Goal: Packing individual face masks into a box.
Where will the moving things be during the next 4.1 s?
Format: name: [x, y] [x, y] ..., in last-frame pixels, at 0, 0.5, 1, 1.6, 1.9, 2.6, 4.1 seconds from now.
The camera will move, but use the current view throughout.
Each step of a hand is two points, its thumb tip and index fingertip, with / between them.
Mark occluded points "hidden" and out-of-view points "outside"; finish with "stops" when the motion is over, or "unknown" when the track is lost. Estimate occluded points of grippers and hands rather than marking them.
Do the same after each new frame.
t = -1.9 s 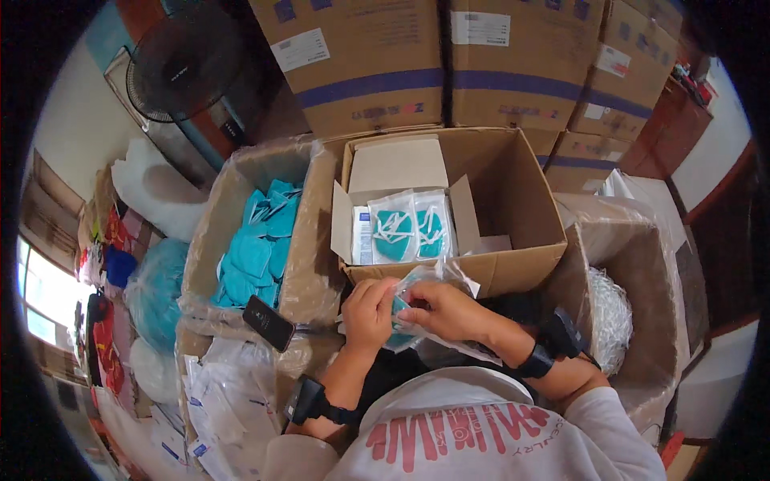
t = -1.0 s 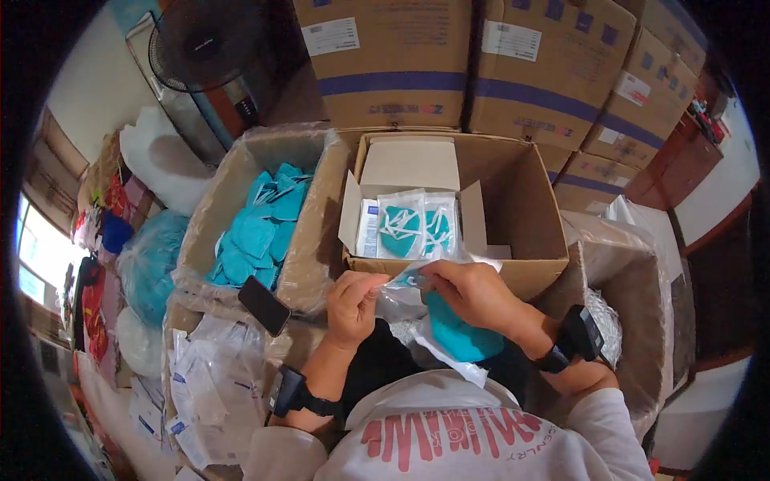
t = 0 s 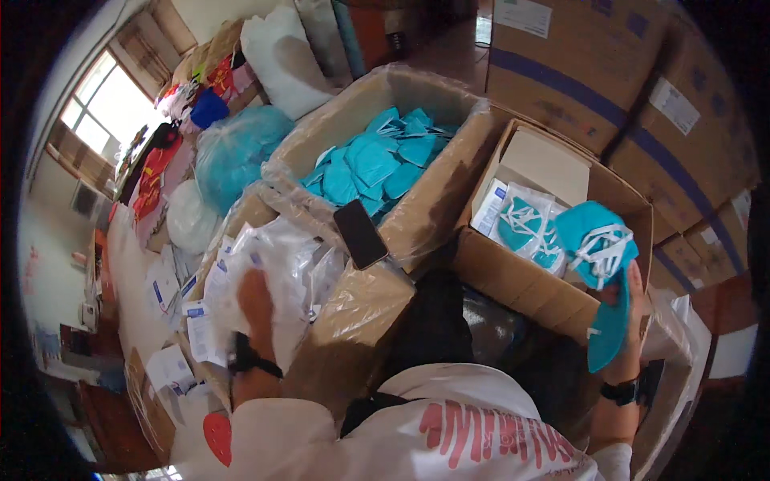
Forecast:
pair of teal face masks: [598, 255] [566, 275] [556, 235] [568, 281] [558, 286] [543, 289] [510, 248]
clear and white plastic mask wrappers: [274, 271] [300, 281] stops
white elastic mask straps: [602, 253] [562, 279] hidden hidden hidden [542, 333] [555, 280]
left hand: [262, 282]/[260, 280] [362, 249]/[361, 240] [542, 240]/[541, 227] [551, 297]/[546, 280] [549, 294]/[542, 284] [534, 279]/[527, 272] [538, 189]/[530, 191]
right hand: [631, 265]/[621, 262] [601, 290]/[590, 297] [629, 295]/[618, 286] [608, 255]/[611, 245] [597, 257]/[592, 251] [579, 277]/[586, 263] [583, 310]/[571, 324]

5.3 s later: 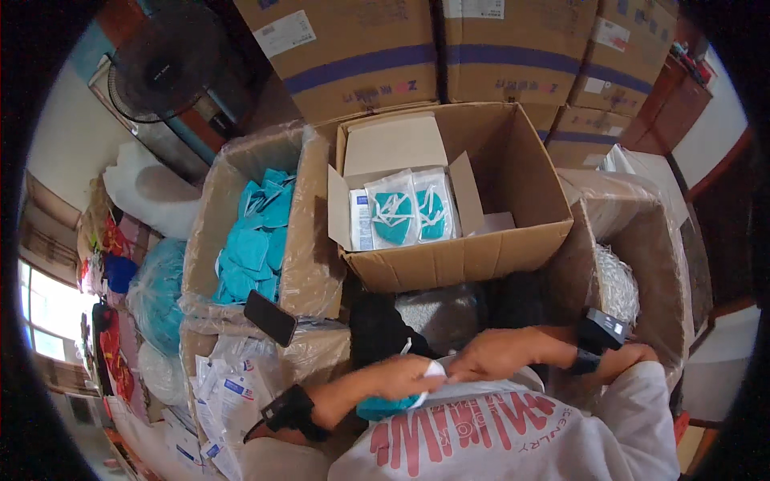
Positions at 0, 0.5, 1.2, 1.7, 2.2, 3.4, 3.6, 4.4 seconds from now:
pair of teal face masks: [385, 405] [397, 404] [356, 254] [302, 265] [398, 362] [393, 380] [392, 383] [396, 386]
white elastic mask straps: [433, 370] [428, 358] [424, 289] [389, 305] [424, 292] [446, 367] [469, 379] [484, 380]
left hand: [444, 385]/[434, 386] [436, 372]/[436, 377] [307, 170]/[327, 182] [267, 191]/[279, 199] [433, 326]/[430, 313] [444, 380]/[442, 381] [453, 382]/[445, 382] [455, 385]/[458, 386]
right hand: [458, 388]/[453, 379] [577, 333]/[581, 340] [430, 288]/[429, 331] [446, 326]/[443, 341] [436, 311]/[429, 304] [478, 376]/[482, 380] [525, 382]/[528, 386] [565, 376]/[571, 388]

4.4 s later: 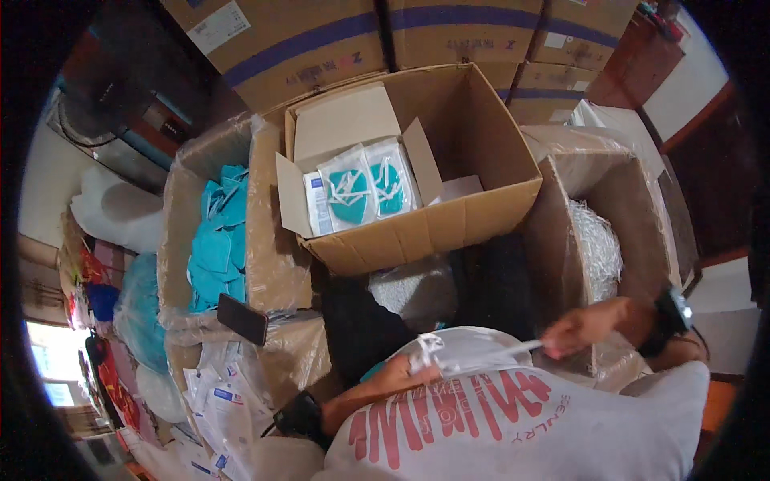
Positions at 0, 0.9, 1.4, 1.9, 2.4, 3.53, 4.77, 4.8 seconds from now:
pair of teal face masks: [373, 372] [376, 381] [357, 338] [359, 314] [285, 232] [299, 224] [306, 250] [306, 251]
white elastic mask straps: [463, 357] [388, 329] [390, 328] [376, 302] [353, 324] [355, 322] [339, 281] [326, 276]
left hand: [433, 365]/[437, 365] [401, 344]/[396, 335] [379, 285]/[362, 283] [344, 249]/[348, 258] [222, 182]/[247, 190] [245, 203]/[265, 204] [285, 254]/[305, 244] [295, 256]/[316, 240]
right hand: [549, 348]/[558, 359] [501, 305]/[499, 315] [415, 267]/[405, 258] [379, 305]/[373, 301] [336, 316]/[344, 299] [324, 372]/[331, 375] [316, 284]/[319, 286] [306, 292]/[310, 296]

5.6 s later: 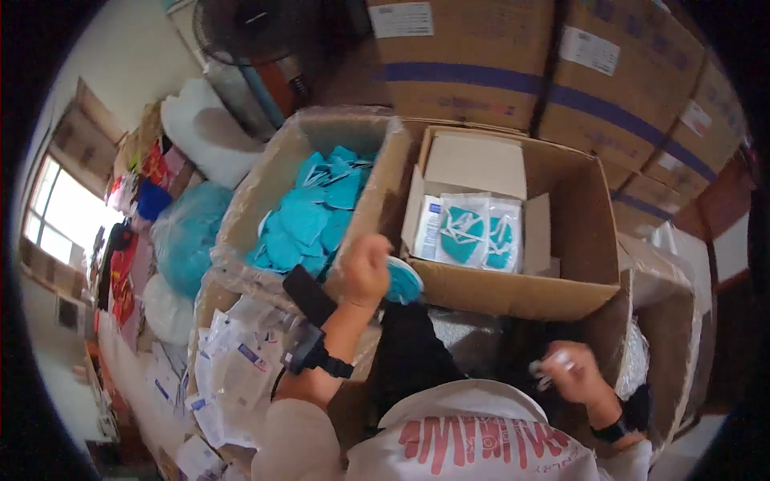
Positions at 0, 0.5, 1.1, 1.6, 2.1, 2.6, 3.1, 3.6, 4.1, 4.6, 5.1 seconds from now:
pair of teal face masks: [401, 281] [308, 200] hidden hidden hidden hidden hidden hidden hidden hidden hidden
pair of teal face masks: [476, 237] [476, 237] [483, 233] [482, 230] [494, 228] [495, 302] [463, 335] [447, 364] [446, 375] [443, 321] [468, 341]
clear and white plastic mask wrappers: [479, 230] [479, 230] [486, 227] [483, 223] [496, 224] [500, 293] [470, 332] [451, 360] [453, 372] [450, 344] [473, 353]
left hand: [381, 242]/[382, 248] [296, 164]/[283, 158] [492, 260]/[475, 231] [480, 254]/[474, 232] [468, 198]/[462, 197] [492, 255]/[494, 250] [493, 291]/[495, 279] [484, 333]/[480, 328] [480, 341]/[474, 340] [423, 269]/[425, 273] [463, 290]/[462, 288]
right hand: [543, 368]/[546, 372] [673, 341]/[672, 340] [534, 266]/[532, 255] [499, 248]/[510, 243] [516, 251]/[513, 248] [543, 298]/[564, 248] [518, 300]/[515, 284] [493, 345]/[498, 341] [491, 353]/[501, 347] [478, 413]/[484, 399] [475, 331]/[476, 324]

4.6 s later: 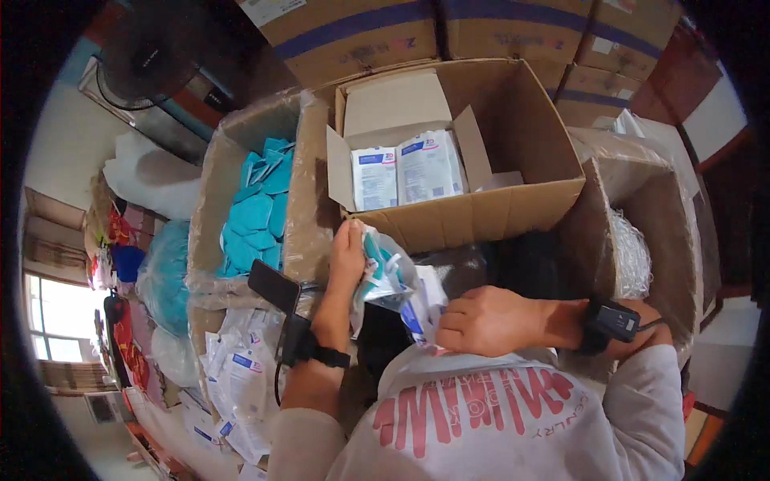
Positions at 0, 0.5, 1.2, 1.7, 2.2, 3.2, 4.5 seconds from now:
pair of teal face masks: [383, 265] [410, 276] [407, 271] [411, 256] [520, 252] [589, 175] [481, 221]
clear and white plastic mask wrappers: [399, 286] [422, 289] [417, 294] [410, 304] [409, 260] [238, 238] [251, 355]
left hand: [356, 223]/[362, 226] [387, 227]/[389, 225] [389, 226]/[390, 224] [372, 228]/[376, 228] [337, 231]/[345, 226] [232, 243]/[228, 232] [301, 276]/[305, 255]
right hand: [449, 350]/[452, 333] [415, 263]/[417, 257] [409, 263]/[419, 247] [431, 236]/[429, 229] [498, 181]/[488, 193] [603, 174]/[592, 177] [506, 220]/[499, 226]

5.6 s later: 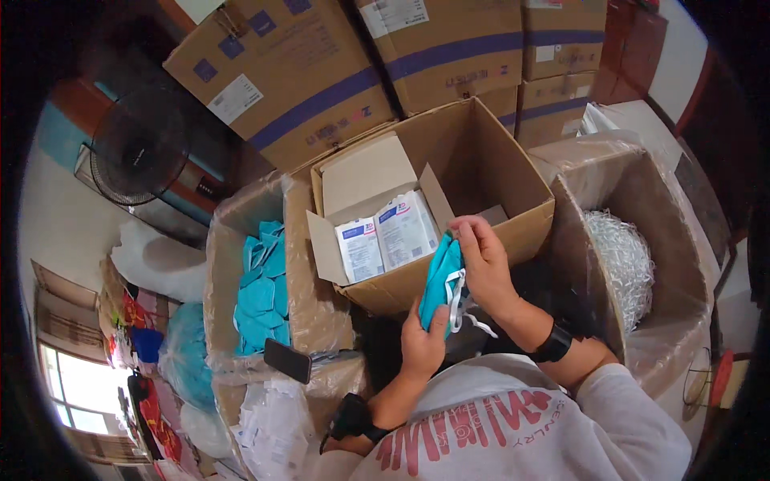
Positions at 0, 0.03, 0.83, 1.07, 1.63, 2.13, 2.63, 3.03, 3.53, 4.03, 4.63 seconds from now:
pair of teal face masks: [442, 283] [440, 283] [402, 292] [415, 285] [413, 287] [426, 303] [411, 324] [348, 323] [420, 375] [413, 391] [406, 405]
left hand: [441, 306]/[438, 293] [437, 305]/[435, 293] [390, 299]/[393, 290] [412, 307]/[403, 289] [404, 309]/[394, 282] [416, 262]/[411, 244] [399, 258]/[400, 259] [333, 257]/[332, 257] [402, 330]/[418, 315] [458, 407]/[452, 412] [467, 418]/[465, 418]
right hand: [462, 228]/[450, 230] [459, 230]/[448, 234] [427, 279]/[424, 263] [436, 261]/[431, 256] [433, 273]/[426, 260] [424, 296]/[422, 274] [420, 321]/[416, 300] [460, 297]/[459, 319] [429, 333]/[426, 350] [485, 406]/[488, 401] [547, 404]/[541, 409]

